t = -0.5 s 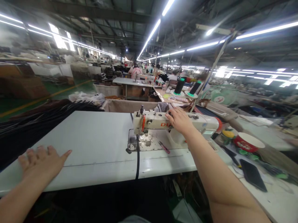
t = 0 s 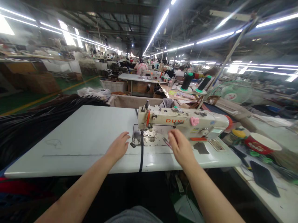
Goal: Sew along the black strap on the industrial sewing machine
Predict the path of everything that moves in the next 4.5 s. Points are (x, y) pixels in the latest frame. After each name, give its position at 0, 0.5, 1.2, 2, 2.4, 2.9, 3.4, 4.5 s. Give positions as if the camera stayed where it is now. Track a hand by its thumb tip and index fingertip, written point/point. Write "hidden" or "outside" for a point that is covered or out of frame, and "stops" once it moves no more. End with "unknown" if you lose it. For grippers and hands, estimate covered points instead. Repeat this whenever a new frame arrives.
long black strap: (142, 152) (142, 152) (143, 159) (145, 161) (145, 160) stops
left hand: (127, 140)/(130, 137) (133, 140)/(138, 139) (140, 143)/(144, 138) (141, 145)/(144, 144) (141, 145)/(144, 144) (141, 145)/(145, 140) (142, 145)/(145, 142) (142, 145)/(144, 145)
right hand: (169, 132)/(167, 134) (137, 186)/(136, 176) (140, 184)/(139, 193) (142, 188)/(137, 202) (143, 186)/(138, 200) (142, 187)/(137, 201) (141, 188)/(138, 197) (143, 175)/(138, 191)

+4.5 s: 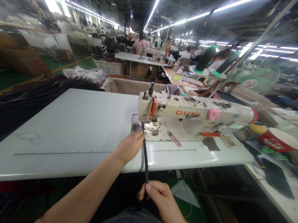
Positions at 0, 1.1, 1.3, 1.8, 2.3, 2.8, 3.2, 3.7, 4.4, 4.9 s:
right hand: (144, 182)/(138, 199) (144, 186)/(137, 200) (143, 189)/(138, 197) (143, 176)/(138, 182) (144, 181)/(138, 194) (144, 181)/(138, 197) (144, 182)/(138, 196) (141, 176)/(141, 176) (145, 176)/(141, 187) (145, 175)/(141, 186)

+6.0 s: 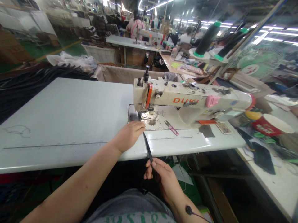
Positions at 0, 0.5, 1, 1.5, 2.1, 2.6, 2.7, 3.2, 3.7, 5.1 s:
long black strap: (147, 145) (149, 145) (149, 145) (150, 149) (155, 148) (170, 143) (171, 143) (172, 141) (180, 140) (169, 152)
left hand: (142, 132)/(147, 130) (140, 135)/(145, 132) (139, 135)/(145, 131) (140, 135)/(145, 131) (140, 134)/(145, 128) (161, 174)/(165, 168) (163, 178)/(163, 177) (159, 184)/(155, 177) (133, 191)/(133, 187) (91, 200)/(101, 191)
right hand: (151, 160)/(147, 165) (157, 157)/(154, 163) (157, 160)/(153, 163) (160, 167)/(155, 168) (170, 170)/(165, 173) (176, 159)/(173, 157) (174, 155)/(172, 154) (171, 150)/(170, 151) (177, 142)/(177, 143) (177, 138)/(179, 139)

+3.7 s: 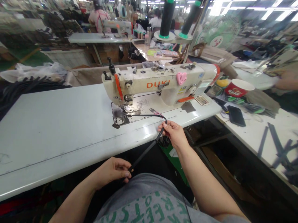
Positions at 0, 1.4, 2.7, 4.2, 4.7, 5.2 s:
long black strap: (164, 120) (156, 133) (139, 136) (133, 135) (133, 131) (132, 132)
left hand: (132, 174)/(133, 172) (96, 194)/(104, 185) (116, 133)/(122, 130) (121, 122)/(127, 115) stops
right hand: (161, 122)/(163, 124) (161, 120)/(164, 120) (146, 160)/(149, 158) (137, 159)/(137, 172) (134, 152)/(135, 157) (131, 152)/(136, 155)

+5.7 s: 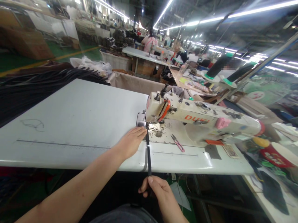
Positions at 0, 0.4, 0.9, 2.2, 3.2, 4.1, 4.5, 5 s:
long black strap: (149, 154) (148, 155) (149, 155) (149, 147) (151, 136) (119, 116) (97, 137) (70, 158)
left hand: (139, 137)/(147, 132) (138, 137)/(147, 133) (138, 136)/(147, 131) (145, 137)/(149, 131) (147, 116)/(146, 110) (114, 107)/(115, 107) (88, 131)/(90, 130) (59, 155)/(59, 152)
right hand: (148, 174)/(142, 190) (147, 180)/(139, 197) (148, 179)/(139, 195) (150, 164)/(148, 171) (168, 145)/(169, 143) (170, 145)/(168, 144) stops

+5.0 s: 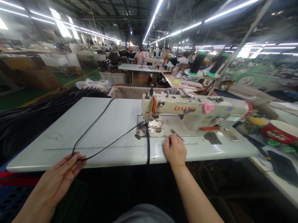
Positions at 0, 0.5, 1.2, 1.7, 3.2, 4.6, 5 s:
long black strap: (85, 159) (88, 177) (87, 198) (107, 194) (116, 198) (120, 189) (121, 191)
pink thread snips: (176, 135) (176, 135) (177, 136) (170, 143) (130, 182) (130, 184) (133, 180)
left hand: (76, 157)/(76, 154) (90, 175)/(83, 170) (81, 195)/(80, 192) (103, 201)/(107, 190) (111, 222)/(111, 213) outside/(111, 219) outside/(117, 218)
right hand: (169, 138)/(167, 138) (168, 138)/(168, 137) (175, 137)/(176, 134) (171, 147)/(170, 145) (114, 194)/(116, 191) (116, 197)/(116, 194) (119, 186)/(121, 188)

